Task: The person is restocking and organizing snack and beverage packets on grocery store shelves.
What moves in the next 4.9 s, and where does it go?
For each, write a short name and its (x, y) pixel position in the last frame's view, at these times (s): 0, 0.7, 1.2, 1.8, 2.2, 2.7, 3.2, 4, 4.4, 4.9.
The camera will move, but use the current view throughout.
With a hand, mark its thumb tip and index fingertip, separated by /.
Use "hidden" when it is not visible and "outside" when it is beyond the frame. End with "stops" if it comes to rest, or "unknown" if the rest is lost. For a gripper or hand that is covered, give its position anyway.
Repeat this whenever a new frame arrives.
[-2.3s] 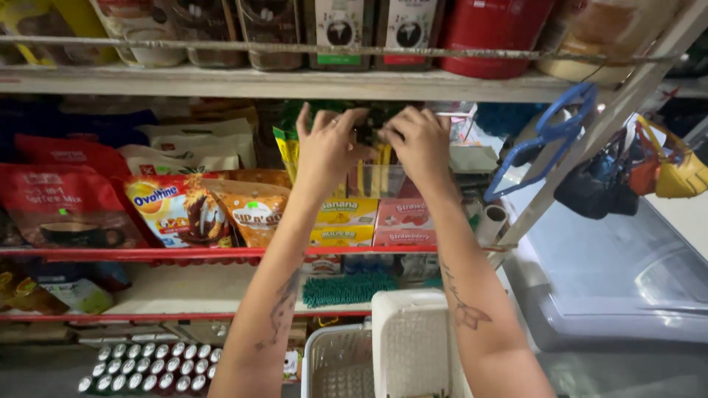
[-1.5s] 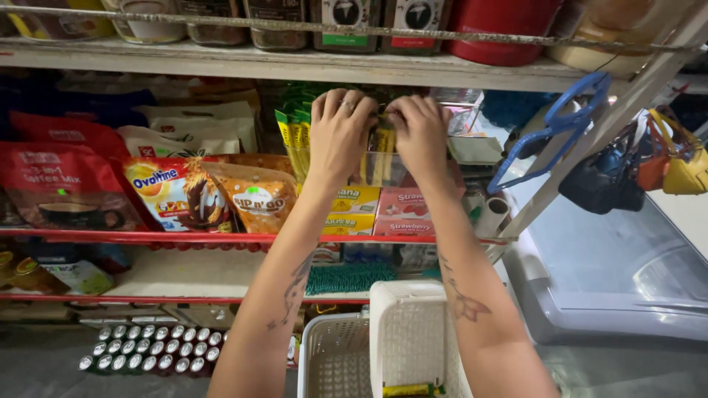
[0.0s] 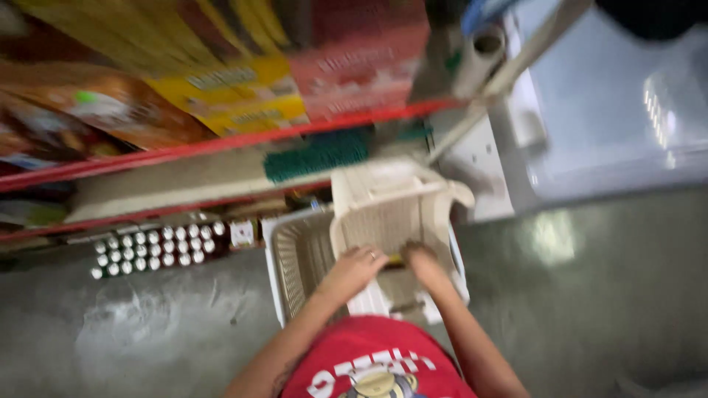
yellow coffee stick with green tip: (394, 260) (256, 268) hidden hidden hidden hidden hidden hidden hidden hidden
left hand: (369, 274)/(384, 261) (314, 232)/(304, 225) outside outside outside outside outside (14, 0)/outside (27, 1)/outside outside
right hand: (406, 258)/(405, 256) (344, 211)/(339, 210) outside outside outside outside outside outside outside outside

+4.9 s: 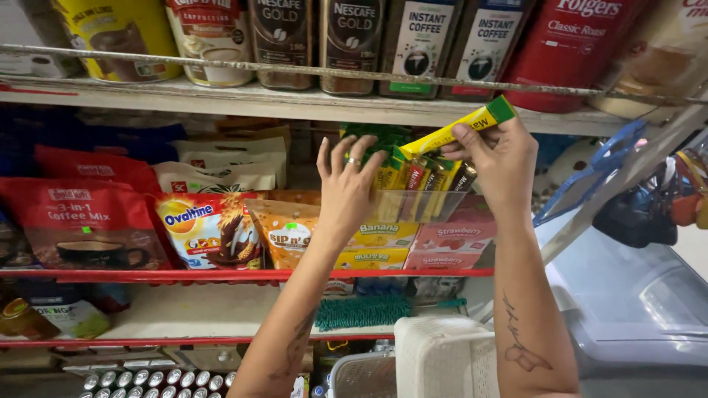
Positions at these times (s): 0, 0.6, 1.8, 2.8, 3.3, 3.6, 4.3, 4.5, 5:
yellow coffee stick with green tip: (456, 129) (423, 154) (491, 130) (509, 157) (532, 193) (496, 202) (479, 208) (484, 207) (466, 195)
left hand: (371, 179)/(381, 153) (385, 163)/(390, 157) (392, 161)/(395, 151) (454, 171)/(441, 177) (432, 203)/(424, 182) (396, 196)/(346, 185) (408, 187)/(344, 175) (387, 179)/(338, 171) (463, 205)/(379, 182)
right hand: (459, 125)/(466, 120) (419, 156)/(425, 136) (487, 134)/(488, 128) (508, 155)/(508, 155) (534, 178)/(527, 178) (493, 179)/(483, 169) (477, 184)/(468, 183) (477, 184)/(472, 180) (468, 162)/(452, 168)

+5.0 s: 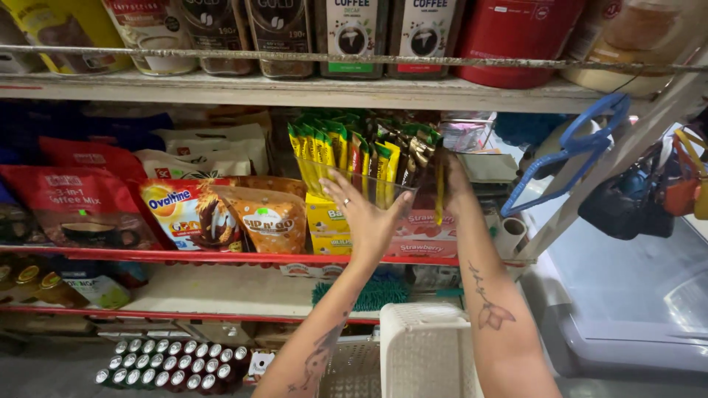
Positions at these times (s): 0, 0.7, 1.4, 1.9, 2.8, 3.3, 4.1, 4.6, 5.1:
yellow coffee stick with green tip: (440, 186) (445, 186) (442, 203) (422, 156) (397, 145) (398, 147) (392, 154) (390, 154) (389, 160)
clear plastic bin of coffee sticks: (367, 177) (390, 174) (364, 185) stops
left hand: (412, 196)/(329, 172) (392, 193)/(324, 144) (347, 176)/(308, 136) (379, 162)/(359, 137) (380, 170)/(361, 159) (386, 168)/(370, 176) (387, 169)/(371, 176) (383, 170)/(371, 178) (381, 168)/(372, 175)
right hand: (442, 150)/(426, 157) (446, 157)/(441, 147) (455, 175)/(439, 175) (426, 156)/(422, 149) (394, 150)/(395, 137) (391, 161)/(397, 142) (388, 159)/(395, 137) (391, 157)/(393, 139) (385, 154)/(387, 142)

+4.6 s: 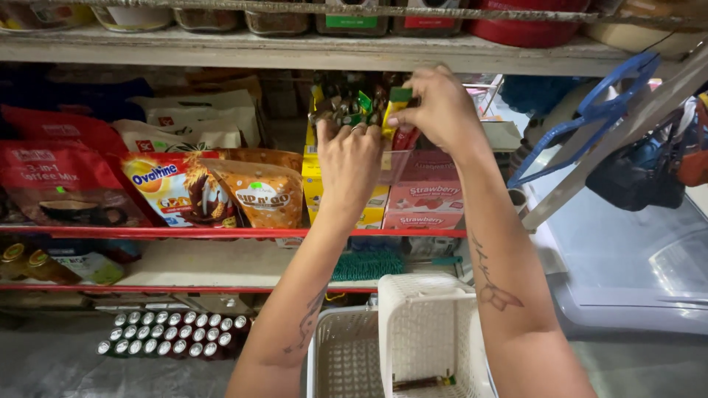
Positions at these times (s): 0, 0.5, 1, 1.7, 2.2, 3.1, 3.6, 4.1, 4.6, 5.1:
yellow coffee stick with green tip: (393, 117) (391, 124) (393, 136) (391, 132) (391, 133) (388, 146) (394, 135) (389, 138) hidden hidden
left hand: (385, 135)/(371, 144) (383, 133)/(373, 140) (383, 139)/(377, 139) (402, 141)/(390, 141) (381, 155)/(376, 145) (374, 163)/(377, 149) (382, 158)/(377, 147) (383, 148)/(375, 154) (383, 166)/(374, 137) (389, 215)/(381, 187)
right hand: (394, 121)/(396, 100) (387, 117)/(389, 103) (388, 131)/(388, 114) (395, 120)/(395, 108) (394, 126)/(398, 110) (384, 136)/(387, 124) (392, 125)/(410, 110) (396, 132)/(393, 116) (436, 132)/(435, 121) (450, 367)/(443, 361)

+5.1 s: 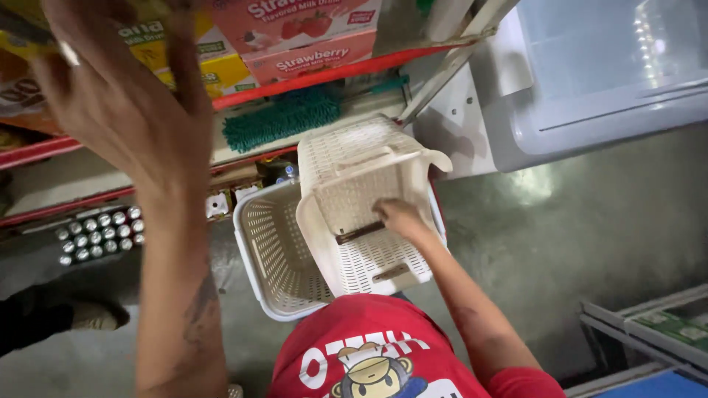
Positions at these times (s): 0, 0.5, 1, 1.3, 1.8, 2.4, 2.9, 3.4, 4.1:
brown Maxim coffee stick: (363, 231) (362, 226) (370, 197) (351, 152) hidden outside outside outside outside
left hand: (173, 62)/(82, 3) (275, 171)/(273, 141) (346, 196)/(341, 173) (312, 161)/(309, 146) outside outside outside outside outside
right hand: (380, 214)/(374, 208) (378, 225)/(378, 220) (397, 191)/(398, 199) (367, 158)/(367, 127) unknown

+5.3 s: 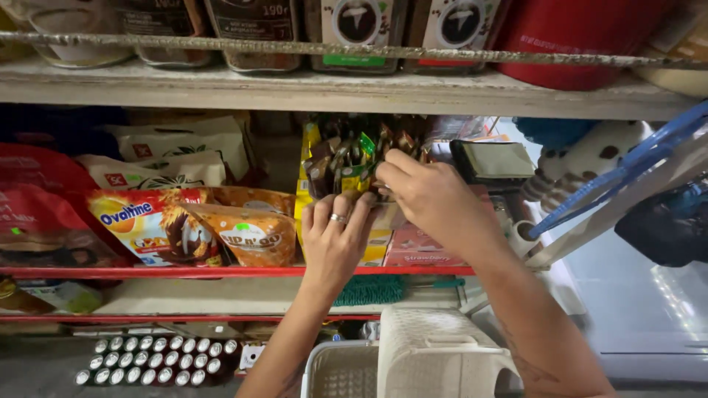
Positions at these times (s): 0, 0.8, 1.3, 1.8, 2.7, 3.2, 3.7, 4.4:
brown Maxim coffee stick: (382, 182) (380, 179) (377, 189) (382, 197) (388, 174) (402, 169) (397, 179) (477, 373)
left hand: (374, 210)/(368, 195) (362, 215)/(364, 195) (366, 211)/(365, 199) (366, 215)/(369, 200) (370, 208)/(366, 184) (393, 170)/(379, 151) (377, 169)/(378, 161) unknown
right hand: (392, 194)/(385, 183) (378, 190)/(385, 162) (376, 201)/(385, 181) (387, 195)/(385, 187) (385, 182)/(396, 165) (382, 189)/(400, 194) (383, 191)/(399, 183) (461, 361)/(450, 349)

